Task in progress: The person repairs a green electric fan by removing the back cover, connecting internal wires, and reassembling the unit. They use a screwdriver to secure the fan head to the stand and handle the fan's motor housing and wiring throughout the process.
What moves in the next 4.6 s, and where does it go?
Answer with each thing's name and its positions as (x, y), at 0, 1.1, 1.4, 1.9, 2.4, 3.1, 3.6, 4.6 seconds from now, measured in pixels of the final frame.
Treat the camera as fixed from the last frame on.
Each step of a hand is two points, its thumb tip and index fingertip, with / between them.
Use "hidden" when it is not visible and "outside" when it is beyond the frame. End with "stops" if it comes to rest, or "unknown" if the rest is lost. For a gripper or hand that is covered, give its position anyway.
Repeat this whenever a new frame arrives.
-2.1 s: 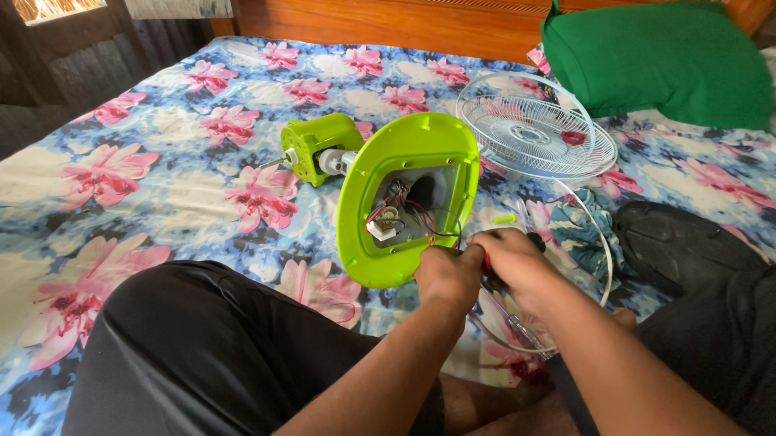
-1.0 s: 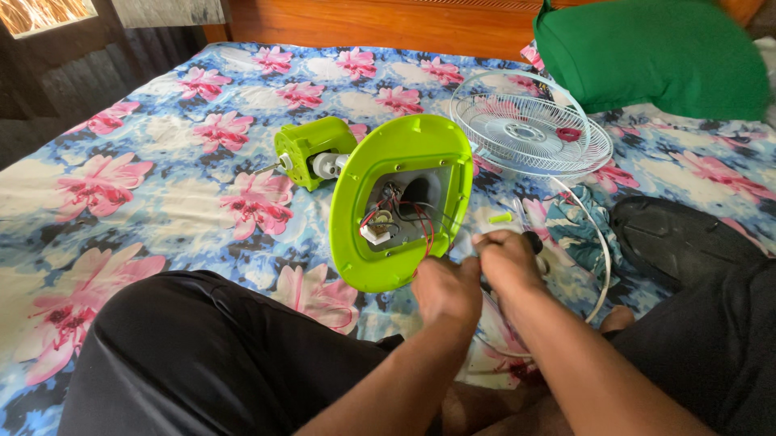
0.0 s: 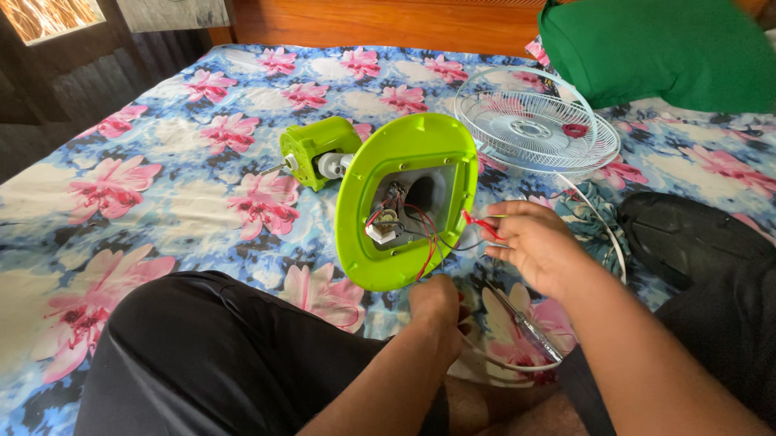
red insulating tape: (483, 225) (504, 246) (500, 251) (480, 234) (484, 232) (502, 231) (467, 241) hidden
red and black fan wires: (432, 249) (440, 222) (441, 221) (440, 221) (435, 221) (425, 223) (423, 223) (429, 240)
white power cord: (521, 367) (520, 355) (521, 354) (521, 351) (520, 350) (514, 356) stops
left hand: (447, 282)/(455, 287) (471, 245)/(479, 247) (480, 243)/(479, 247) (479, 240)/(485, 248) (448, 239)/(461, 235) (474, 242)/(472, 243) (458, 233)/(447, 242) (498, 224)/(503, 264)
right hand: (499, 224)/(491, 211) (496, 240)/(492, 239) (497, 248)/(486, 244) (496, 233)/(495, 234) (500, 229)/(494, 231) (490, 239)/(483, 237) (477, 233)/(466, 239) (524, 199)/(511, 215)

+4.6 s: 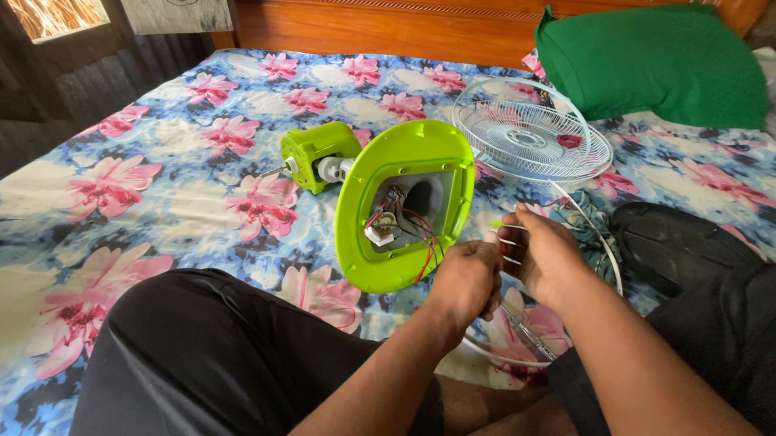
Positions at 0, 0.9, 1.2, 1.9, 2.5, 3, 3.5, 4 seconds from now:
red insulating tape: hidden hidden hidden hidden hidden (453, 257) (471, 236) (465, 240)
red and black fan wires: (429, 246) (427, 238) (427, 236) (429, 242) (436, 224) (433, 226) (441, 219) (430, 220)
left hand: (496, 231)/(500, 270) (458, 224)/(454, 252) (474, 278)/(470, 284) (429, 276)/(435, 283) (451, 233)/(446, 250) (444, 231)/(438, 246) (445, 230)/(448, 246) (447, 227)/(450, 245)
right hand: (522, 208)/(509, 223) (504, 234)/(495, 236) (472, 248)/(459, 237) (446, 270)/(432, 264) (454, 259)/(455, 264) (462, 255)/(462, 257) (466, 251)/(463, 245) (476, 243)/(470, 234)

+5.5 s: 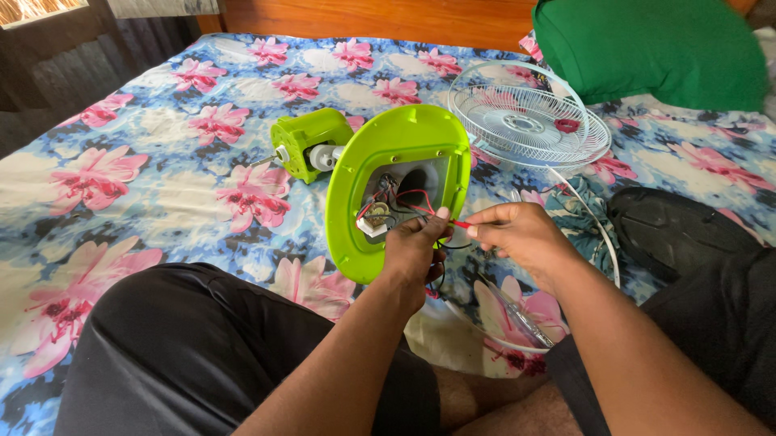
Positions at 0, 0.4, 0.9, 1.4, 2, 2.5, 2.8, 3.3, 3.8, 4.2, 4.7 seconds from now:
left hand: (445, 211)/(445, 233) (450, 214)/(456, 230) (452, 208)/(449, 224) (447, 208)/(451, 220) (449, 206)/(444, 226) (453, 216)/(455, 229) (449, 216)/(457, 222) stops
right hand: (471, 234)/(469, 230) (471, 224)/(467, 231) (473, 222)/(467, 232) (474, 221)/(467, 231) (482, 219)/(475, 226) (471, 234)/(467, 241) (464, 231)/(459, 239) stops

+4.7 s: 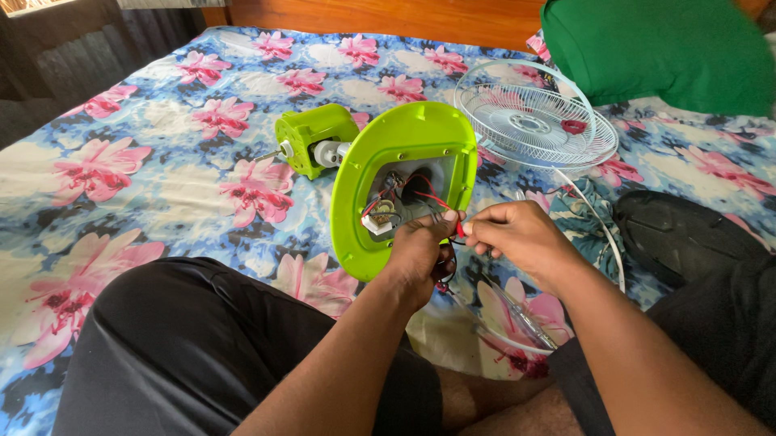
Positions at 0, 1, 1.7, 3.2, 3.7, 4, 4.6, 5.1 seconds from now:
red insulating tape: (461, 229) (461, 230) (458, 231) hidden (465, 233) (465, 233) (465, 244) (466, 250)
white power cord: (515, 345) (515, 345) (511, 343) (511, 343) (620, 277) (620, 278) (512, 340) (518, 341)
right hand: (472, 230)/(467, 237) (470, 231)/(467, 241) (475, 227)/(471, 235) (462, 233)/(461, 239) (475, 239)/(475, 249) (479, 244)/(491, 259) (475, 256)/(496, 274) (476, 263)/(499, 280)

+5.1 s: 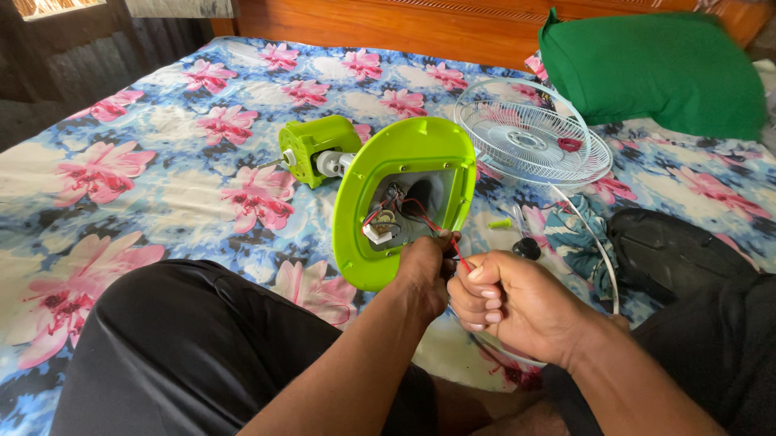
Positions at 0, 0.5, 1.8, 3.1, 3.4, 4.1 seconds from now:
red insulating tape: (466, 264) (462, 264) (494, 252) hidden hidden (492, 277)
left hand: (447, 233)/(457, 236) (444, 235)/(454, 239) (439, 237)/(441, 244) (491, 241)/(490, 237) (481, 241)/(486, 248) (488, 244)/(488, 269)
right hand: (475, 276)/(497, 294) (473, 279)/(498, 296) (515, 251)/(539, 280) (507, 255)/(502, 239) (494, 250)/(485, 244) (495, 252)/(479, 252)

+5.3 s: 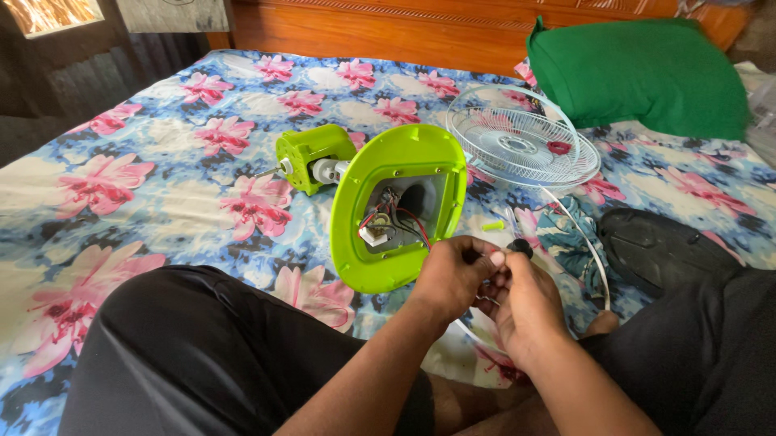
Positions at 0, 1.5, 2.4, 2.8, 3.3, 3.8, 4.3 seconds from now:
red and black fan wires: (418, 229) (426, 236) (433, 227) (433, 229) (433, 231) (423, 241) (431, 244)
left hand: (500, 255)/(500, 258) (452, 250)/(455, 264) (444, 249)/(449, 247) (451, 254)/(455, 261) (453, 256)/(460, 270) (436, 259)/(426, 249) (427, 232)/(429, 251)
right hand: (506, 252)/(503, 264) (468, 259)/(461, 267) (464, 255)/(461, 262) (465, 259)/(460, 263) (525, 221)/(521, 236) (516, 242)/(517, 261) (429, 228)/(429, 225)

